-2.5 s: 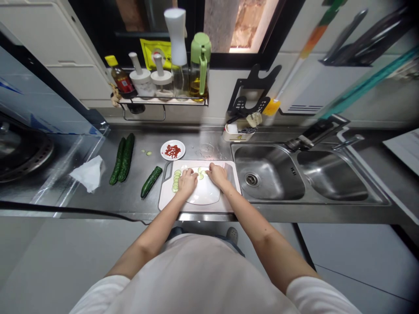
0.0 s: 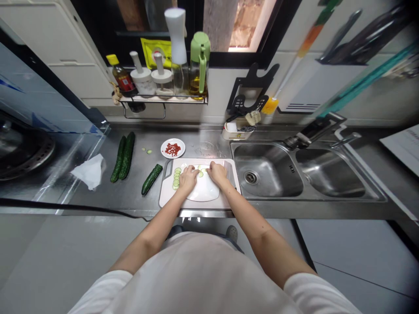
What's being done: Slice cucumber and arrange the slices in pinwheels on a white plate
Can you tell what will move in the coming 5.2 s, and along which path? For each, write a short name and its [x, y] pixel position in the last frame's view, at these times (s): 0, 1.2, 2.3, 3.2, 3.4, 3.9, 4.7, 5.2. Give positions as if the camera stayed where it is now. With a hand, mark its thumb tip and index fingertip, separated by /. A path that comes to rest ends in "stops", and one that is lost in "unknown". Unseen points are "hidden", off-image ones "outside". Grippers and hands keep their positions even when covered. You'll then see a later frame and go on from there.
thin cucumber slice: [175, 186] [175, 186] hidden [198, 184] [200, 184] [200, 183] [205, 183] [212, 184]
left hand: [195, 174]/[199, 172] [172, 185]/[171, 181] unknown
right hand: [208, 168]/[211, 167] [206, 186]/[207, 188] [209, 189]/[210, 191] [202, 183]/[200, 184] [204, 180]/[203, 182] [203, 182]/[202, 184] [208, 184]/[207, 186] [215, 185]/[214, 187]

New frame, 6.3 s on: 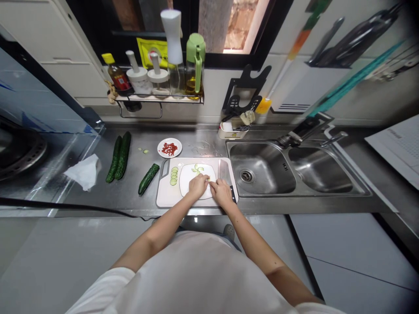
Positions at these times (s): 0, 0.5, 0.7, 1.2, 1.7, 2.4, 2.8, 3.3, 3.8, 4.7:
left hand: [207, 180]/[209, 178] [207, 179]/[209, 177] [208, 178]/[209, 176] [208, 178]/[209, 176] [206, 178]/[208, 176] [206, 183]/[210, 182] [206, 182]/[210, 181] [205, 183]/[210, 181] [201, 189]/[207, 186] [171, 185]/[167, 181]

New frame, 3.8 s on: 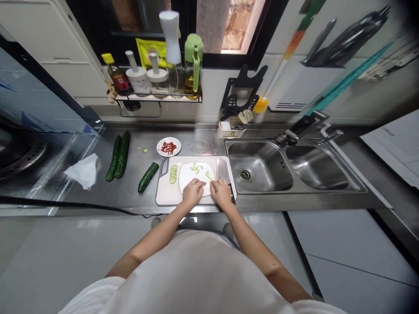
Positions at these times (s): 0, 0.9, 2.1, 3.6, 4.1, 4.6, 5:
thin cucumber slice: [173, 181] [173, 181] hidden [194, 173] [195, 173] [204, 172] [207, 173]
left hand: [200, 187]/[206, 184] [171, 183]/[167, 179] unknown
right hand: [212, 184]/[211, 184] [212, 185]/[211, 183] [210, 184]/[208, 182] [196, 174]/[197, 177] [198, 175]/[199, 176] [207, 170]/[206, 172] [211, 172]/[209, 174]

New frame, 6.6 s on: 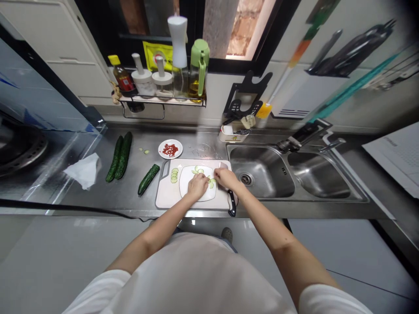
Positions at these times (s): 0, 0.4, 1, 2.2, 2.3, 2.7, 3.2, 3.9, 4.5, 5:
right hand: [216, 175]/[215, 176] [213, 182]/[212, 183] [212, 183]/[211, 183] [216, 180]/[217, 181] [216, 180]/[217, 182] [216, 180]/[216, 182] [216, 179]/[216, 181] [213, 183]/[216, 182] [209, 175]/[214, 171] [211, 173]/[214, 172]

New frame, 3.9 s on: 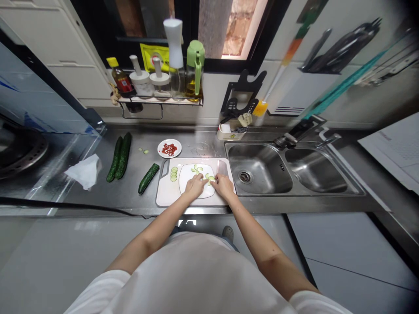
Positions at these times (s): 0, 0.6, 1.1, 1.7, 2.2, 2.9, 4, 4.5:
thin cucumber slice: hidden hidden hidden [174, 177] [174, 177] [173, 177] [193, 176] [195, 179]
left hand: [204, 183]/[208, 181] [203, 183]/[209, 180] [204, 182]/[209, 181] [202, 179]/[207, 176] [181, 182]/[185, 179] [173, 179]/[170, 177] [190, 179]/[189, 173] [192, 176]/[190, 173]
right hand: [212, 181]/[215, 179] [208, 172]/[213, 169] [210, 171]/[213, 170] [214, 176]/[214, 179] [211, 183]/[211, 186] [209, 187]/[208, 189] [198, 177]/[195, 174] [200, 177]/[199, 179]

